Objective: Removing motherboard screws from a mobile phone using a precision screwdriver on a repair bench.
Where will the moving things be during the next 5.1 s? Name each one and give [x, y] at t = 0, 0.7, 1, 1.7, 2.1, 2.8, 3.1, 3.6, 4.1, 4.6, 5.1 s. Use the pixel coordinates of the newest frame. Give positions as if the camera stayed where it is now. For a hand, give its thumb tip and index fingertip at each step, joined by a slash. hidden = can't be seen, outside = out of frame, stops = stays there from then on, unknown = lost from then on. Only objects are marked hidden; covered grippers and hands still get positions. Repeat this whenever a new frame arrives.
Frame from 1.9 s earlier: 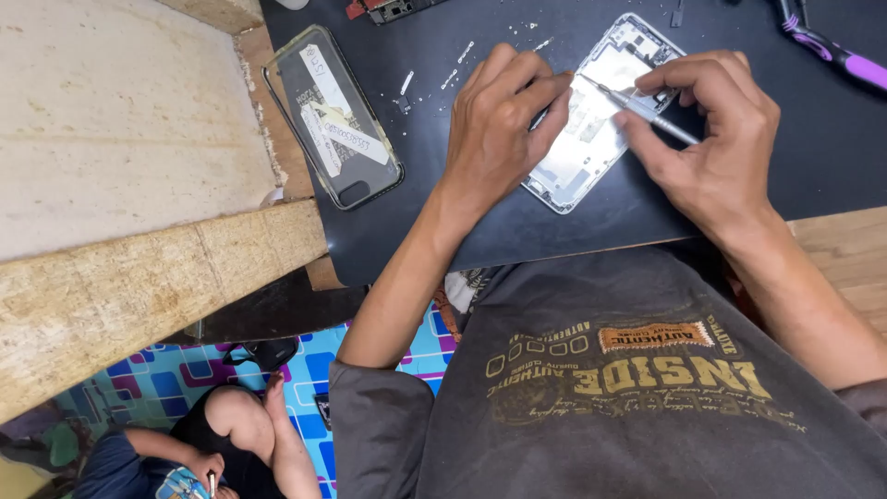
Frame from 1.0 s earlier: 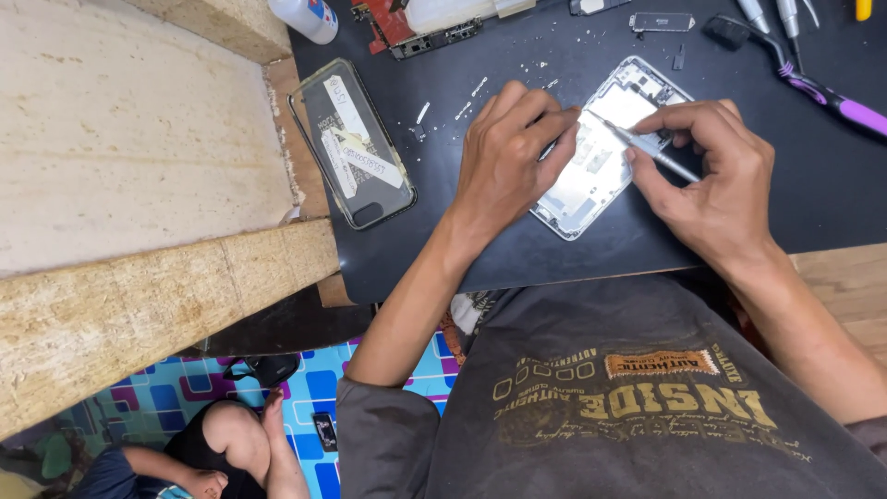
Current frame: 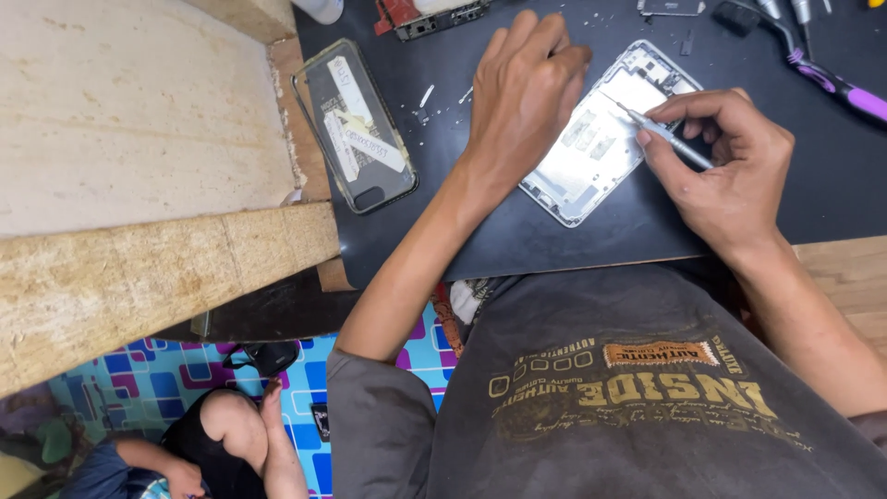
silver precision screwdriver with red cap: [672, 140] [694, 135] [697, 148] [689, 137] [690, 137] [698, 130] [688, 132] stops
left hand: [574, 57]/[576, 64] [578, 104]/[582, 91] [582, 112]/[588, 100] [585, 113]/[593, 95] [583, 112]/[595, 98] [584, 113]/[596, 95] [585, 113]/[593, 94] [579, 114]/[592, 97] [581, 111]/[592, 95] [595, 111]/[587, 84] [592, 108]/[591, 95]
right hand: [644, 127]/[659, 117] [668, 116]/[680, 119] [670, 126]/[676, 132] [664, 116]/[667, 122] [662, 114]/[668, 124] [665, 101]/[671, 105] [660, 114]/[678, 97] [648, 121]/[693, 81] [664, 112]/[687, 89] [662, 113]/[681, 105] [663, 111]/[683, 103]

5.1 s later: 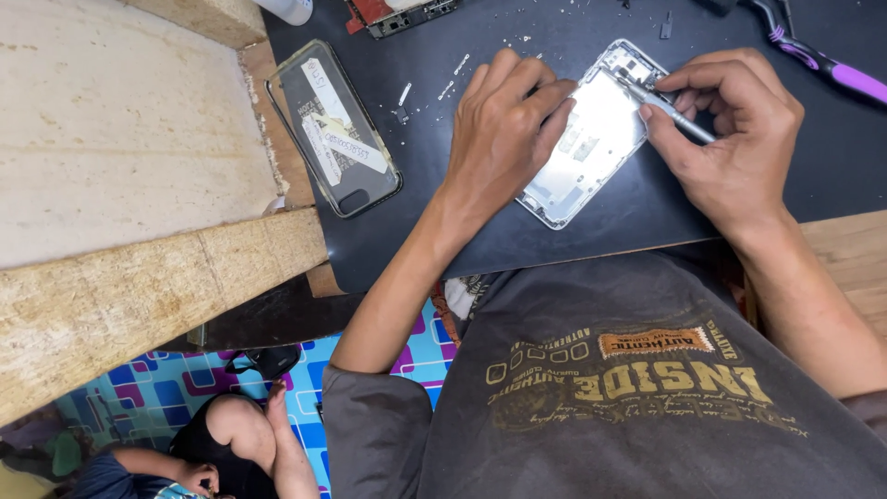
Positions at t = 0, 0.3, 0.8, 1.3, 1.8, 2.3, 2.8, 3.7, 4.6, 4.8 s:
left hand: [572, 99]/[571, 86] [570, 98]/[570, 87] [570, 99]/[571, 83] [580, 73]/[580, 65] [558, 30]/[559, 30] [548, 53]/[557, 53] [538, 52]/[556, 40] [588, 72]/[583, 69] stops
right hand: [644, 98]/[664, 89] [642, 99]/[663, 89] [644, 95]/[659, 90] [640, 106]/[669, 94] [647, 99]/[674, 88] [646, 98]/[673, 87] [656, 88]/[677, 82] [658, 85]/[679, 80] [651, 90]/[677, 74] [660, 83]/[664, 78]

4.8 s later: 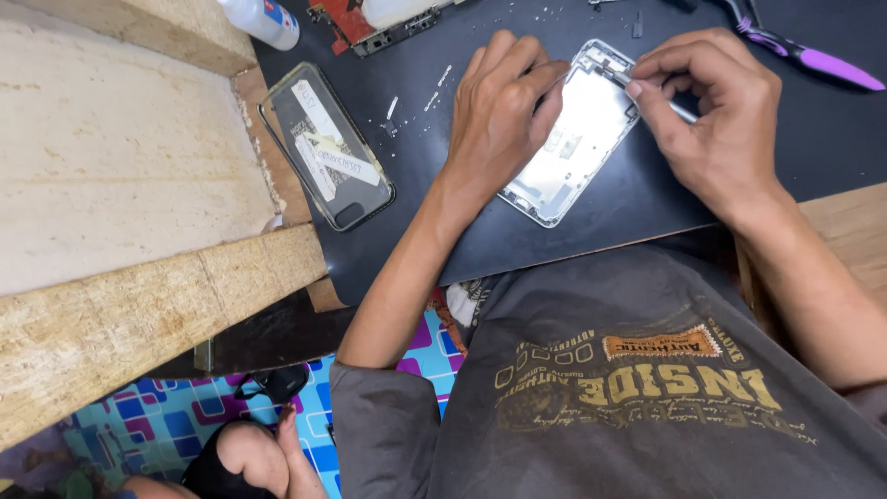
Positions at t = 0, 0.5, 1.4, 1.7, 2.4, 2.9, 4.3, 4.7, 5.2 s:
silver precision screwdriver with red cap: [660, 100] [665, 91] [669, 89] [675, 89] [674, 92] [675, 90] [680, 47] [703, 59] [706, 65]
left hand: [561, 79]/[564, 70] [560, 78]/[563, 73] [563, 76]/[565, 69] [565, 70]/[569, 49] [541, 34]/[545, 31] [538, 42]/[549, 39] [554, 90]/[546, 87] [553, 88]/[546, 90] [551, 99]/[523, 106]
right hand: [635, 80]/[638, 74] [657, 59]/[662, 46] [641, 83]/[669, 38] [650, 80]/[683, 42] [649, 80]/[681, 42] [649, 80]/[679, 40] [648, 52]/[640, 52] [663, 84]/[658, 63] [656, 80]/[680, 74]

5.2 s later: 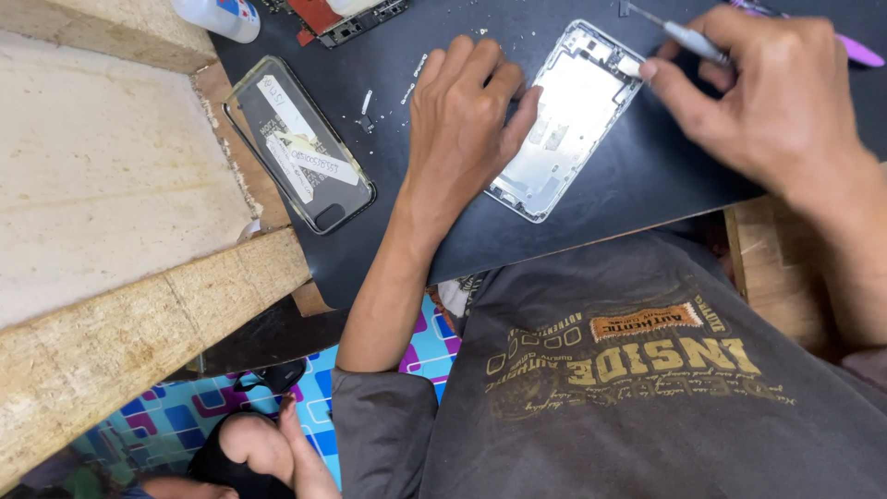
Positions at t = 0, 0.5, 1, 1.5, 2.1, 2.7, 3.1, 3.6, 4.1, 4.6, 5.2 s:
silver phone housing: [560, 121] [569, 142] [550, 164] stops
silver precision screwdriver with red cap: [700, 44] [677, 58] [622, 58] [692, 50] [677, 6] [624, 29] [610, 41] [610, 45] [621, 36] [627, 32] [627, 40]
left hand: [535, 87]/[506, 96] [523, 150]/[506, 153] [512, 188]/[498, 206] [517, 190]/[499, 207] [534, 168]/[517, 155] [529, 169]/[513, 156] [530, 170]/[512, 160] [528, 173]/[507, 164] [530, 172]/[507, 162] [535, 167]/[513, 101] [531, 162]/[498, 115]
right hand: [647, 63]/[672, 55] [642, 76]/[653, 73] [587, 81]/[599, 72] [694, 136]/[668, 36] [648, 10]/outside [598, 50]/outside [595, 61]/outside [584, 57]/outside [596, 57]/outside [608, 56]/outside [590, 61]/[660, 0]

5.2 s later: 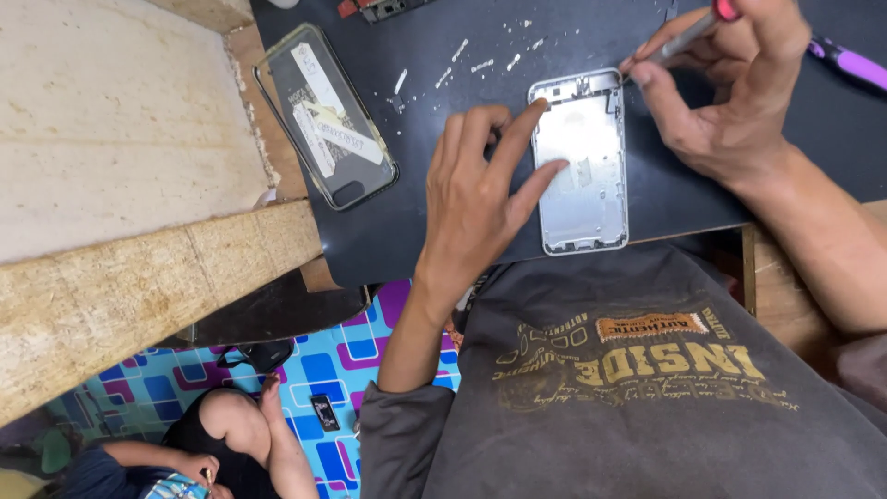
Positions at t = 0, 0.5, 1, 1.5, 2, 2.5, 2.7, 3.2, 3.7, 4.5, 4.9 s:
silver precision screwdriver with red cap: [679, 43] [699, 38] [693, 38] [698, 37] [725, 24] [723, 23] [723, 21] [710, 25] [666, 38] [659, 48] [643, 48]
left hand: [563, 158]/[538, 106] [601, 109]/[603, 79] [590, 77]/[589, 69] [592, 83]/[592, 71] [569, 58]/[561, 61] [407, 43]/[413, 37] [410, 43]/[415, 28] [584, 87]/[580, 58] [585, 86]/[575, 68] [587, 91]/[566, 79] [587, 90]/[571, 76]
right hand: [634, 63]/[723, 3] [679, 40]/outside [647, 66]/outside [664, 54]/outside [678, 32]/outside [676, 37]/outside [667, 34]/[680, 38] [678, 42]/outside [636, 49]/outside [627, 65]/[714, 12] [610, 71]/[690, 19]

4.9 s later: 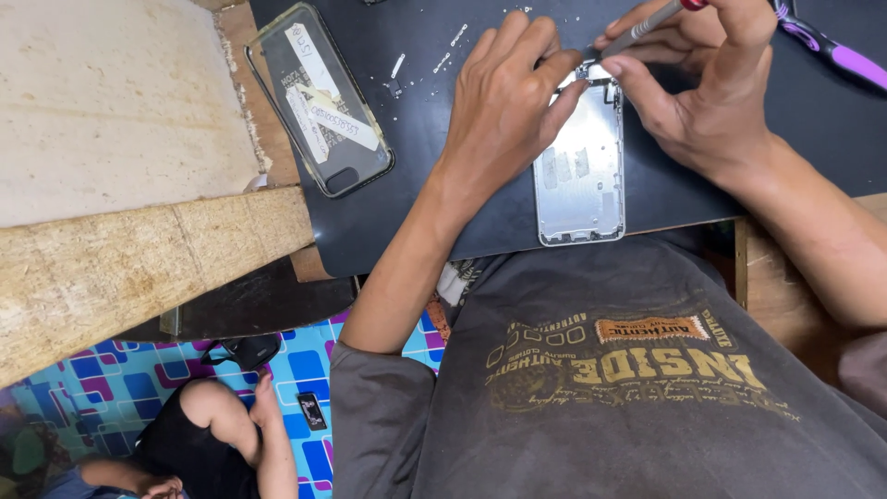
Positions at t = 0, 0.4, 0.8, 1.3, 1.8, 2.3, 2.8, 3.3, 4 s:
silver precision screwdriver with red cap: [642, 29] [630, 6] [631, 6] [636, 11] outside outside outside [627, 54] [629, 56]
left hand: [583, 77]/[568, 61] [580, 76]/[563, 58] [583, 79]/[564, 60] [581, 77]/[568, 57] [584, 66]/[576, 67] [387, 26]/[388, 30] [397, 28]/[407, 21] [477, 10]/outside [523, 34]/[527, 28]
right hand: [607, 54]/outside [598, 31]/outside [603, 31]/outside [601, 44]/outside [637, 15]/outside outside outside [605, 87]/[614, 55] [620, 64]/[625, 56]

